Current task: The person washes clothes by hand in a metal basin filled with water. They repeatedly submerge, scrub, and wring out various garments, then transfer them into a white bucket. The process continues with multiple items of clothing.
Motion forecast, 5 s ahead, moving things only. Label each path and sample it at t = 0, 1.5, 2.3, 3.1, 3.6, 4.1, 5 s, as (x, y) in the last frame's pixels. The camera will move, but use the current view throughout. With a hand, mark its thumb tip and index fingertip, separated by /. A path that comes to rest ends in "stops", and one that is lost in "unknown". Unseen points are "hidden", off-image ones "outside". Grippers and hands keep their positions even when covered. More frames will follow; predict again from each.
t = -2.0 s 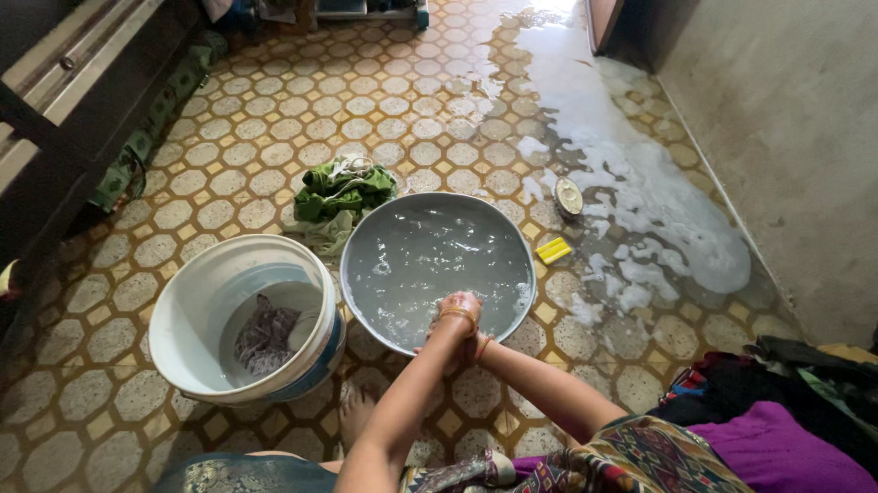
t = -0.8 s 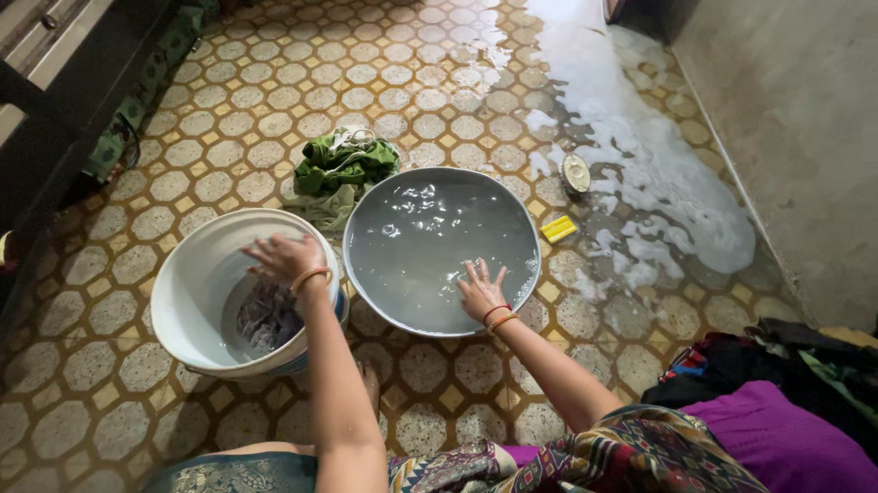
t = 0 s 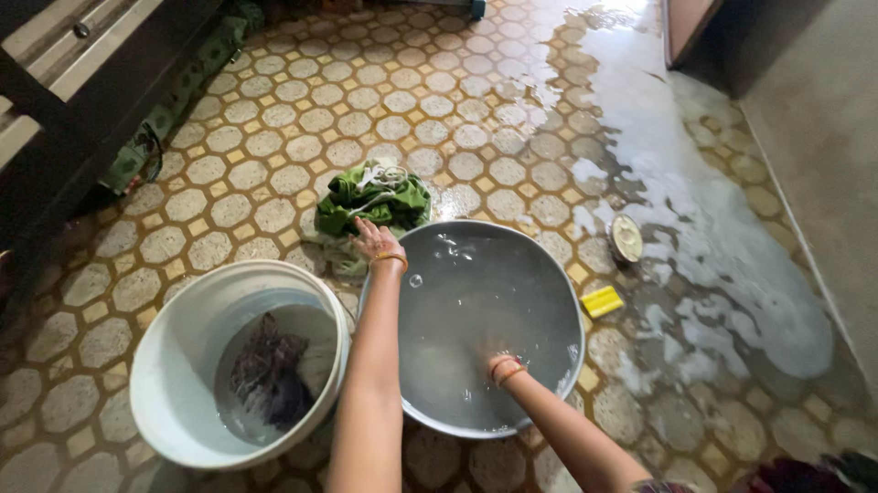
dark green garment: (370, 204) (425, 189) (469, 303) (461, 278) (473, 287) (466, 297) (469, 305)
left hand: (391, 242)/(377, 226) (367, 27)/outside (458, 382)/(465, 339) (457, 362)/(453, 344) (439, 272)/(445, 262) (483, 346)/(476, 337) (459, 334)/(454, 316)
right hand: (468, 365)/(462, 332) (484, 410)/(487, 387) (483, 374)/(501, 330) (478, 370)/(485, 365) (489, 398)/(497, 360) (510, 336)/(503, 322) (496, 348)/(490, 339)

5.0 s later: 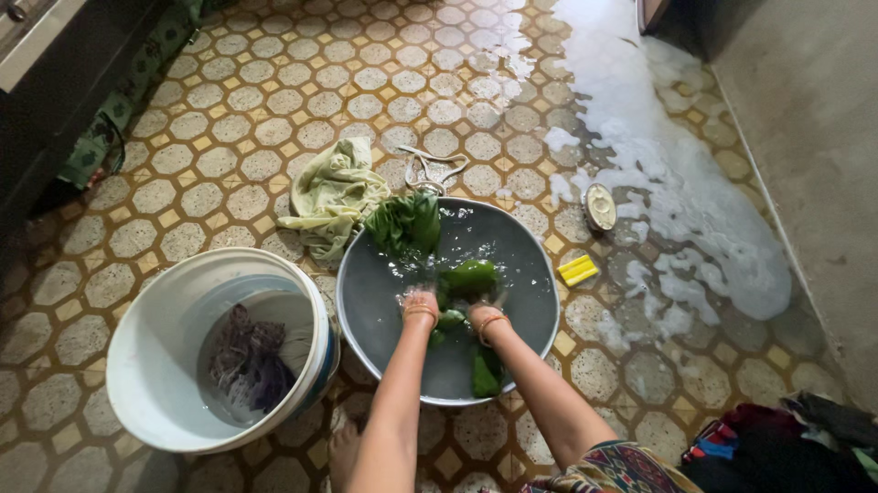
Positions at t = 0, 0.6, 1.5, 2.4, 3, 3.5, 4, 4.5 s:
dark green garment: (446, 281) (442, 294) (455, 326) (449, 315) (444, 324) (463, 325) (486, 278) (483, 281)
left hand: (437, 309)/(431, 292) (437, 307)/(433, 300) (433, 313)/(422, 283) (470, 349)/(465, 308) (442, 336)/(427, 321) (475, 352)/(431, 278) (465, 268)/(430, 252) (437, 271)/(441, 260)
right hand: (473, 321)/(468, 312) (474, 327)/(475, 321) (482, 340)/(472, 332) (484, 348)/(486, 321) (497, 329)/(482, 323) (510, 267)/(488, 255) (638, 320)/(610, 299) (596, 254)/(599, 235)

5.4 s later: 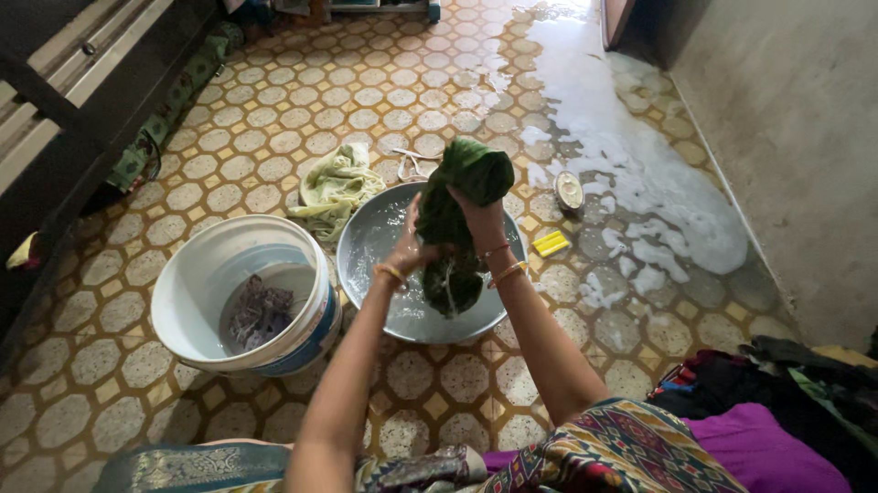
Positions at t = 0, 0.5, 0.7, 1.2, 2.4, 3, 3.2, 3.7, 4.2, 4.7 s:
dark green garment: (457, 212) (452, 210) (486, 203) (448, 250) (453, 245) (437, 243) (449, 251) (432, 260) (415, 236) (416, 274)
left hand: (449, 248)/(430, 202) (461, 254)/(456, 229) (449, 248)/(446, 226) (437, 229)/(423, 194) (404, 230)/(436, 227) (414, 218)/(410, 214) (415, 225)/(419, 225) (412, 240)/(424, 240) (378, 192)/(432, 205) (448, 240)/(448, 249)
right hand: (448, 193)/(465, 181) (448, 192)/(455, 174) (519, 163)/(512, 156) (491, 232)/(470, 249) (495, 217)/(476, 216) (483, 214)/(436, 226) (481, 221)/(461, 222) (423, 262)/(438, 248) (401, 263)/(395, 225) (388, 303)/(385, 288)

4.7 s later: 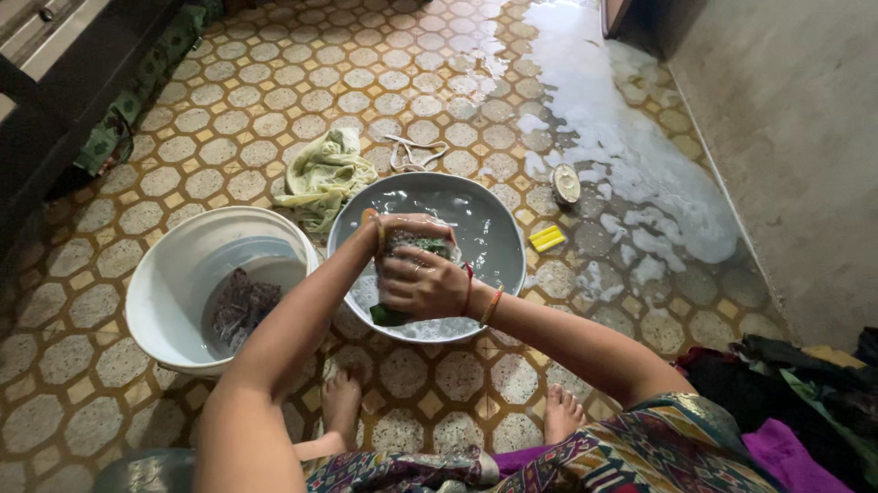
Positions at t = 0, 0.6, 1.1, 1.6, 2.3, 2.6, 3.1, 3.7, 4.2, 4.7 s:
dark green garment: (412, 270) (426, 284) (432, 256) (258, 232) (247, 299) stops
pale yellow-green garment: (324, 175) (324, 175) (324, 175) (324, 175) (324, 175) (324, 175) (324, 175) (328, 150) (329, 148) (319, 69)
left hand: (447, 238)/(446, 247) (459, 264)/(455, 261) (445, 231)/(431, 224) (246, 193)/(236, 198) (320, 206)/(297, 210) (364, 234)/(346, 227) (365, 206)/(341, 197) (341, 172)/(323, 184) (321, 155)/(322, 165) (299, 56)/(298, 46)
right hand: (387, 308)/(383, 293) (404, 302)/(398, 300) (403, 302)/(395, 292) (414, 305)/(413, 296) (444, 298)/(445, 290) (456, 299)/(453, 290) (445, 303)/(437, 282) (439, 283)/(436, 267) (437, 275)/(440, 266) (451, 274)/(454, 275)

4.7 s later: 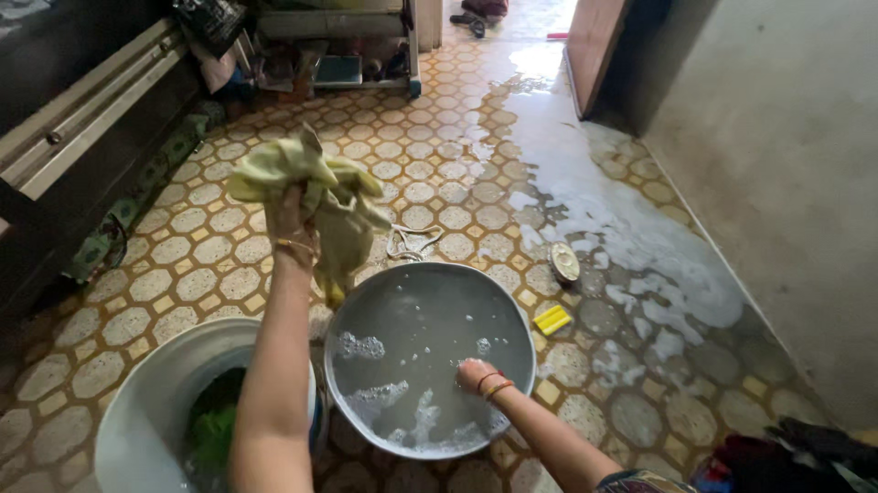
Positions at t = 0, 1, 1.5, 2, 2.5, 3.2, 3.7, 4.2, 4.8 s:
pale yellow-green garment: (318, 199) (411, 345) (410, 331) (408, 343) (413, 345) (409, 348) (410, 351) (411, 368) (435, 383)
left hand: (300, 187)/(299, 177) (406, 320)/(410, 317) (407, 319)/(381, 302) (429, 420)/(429, 389) (448, 431)/(443, 406) (430, 402)/(421, 376) (453, 428)/(445, 413) (379, 348)/(370, 347) (448, 349)/(451, 344)
right hand: (459, 379)/(463, 380) (479, 344)/(479, 338) (482, 337)/(483, 336) (448, 249)/(443, 212) (441, 106)/(444, 97) (473, 342)/(480, 325) (446, 321)/(452, 318) (443, 395)/(445, 393) (454, 346)/(456, 334)

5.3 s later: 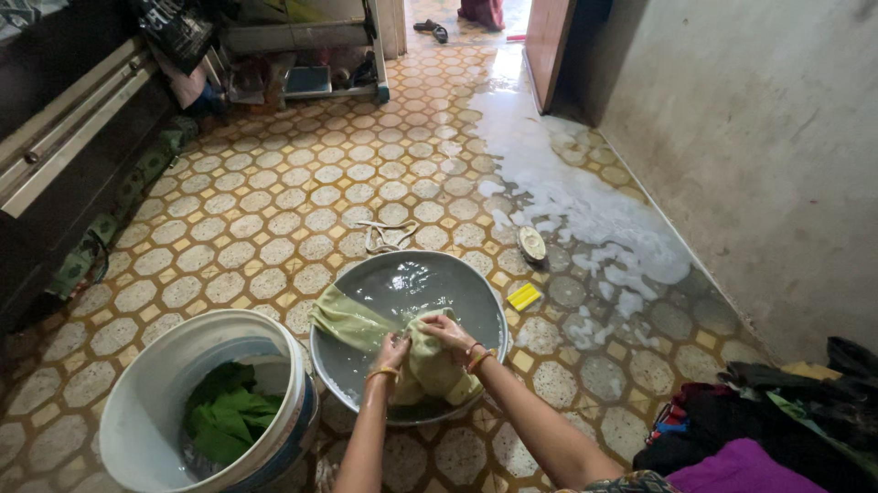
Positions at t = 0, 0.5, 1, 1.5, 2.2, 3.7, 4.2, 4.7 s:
left hand: (412, 331)/(403, 328) (411, 328)/(402, 329) (418, 314)/(409, 293) (399, 329)/(389, 291) (418, 317)/(422, 321) (419, 350)/(402, 338) (408, 342)/(401, 341) (363, 328)/(355, 321)
right hand: (422, 325)/(419, 320) (430, 326)/(422, 318) (372, 46)/(376, 46) (408, 322)/(396, 304) (420, 311)/(420, 309) (428, 352)/(431, 331) (423, 348)/(432, 334) (439, 340)/(436, 330)

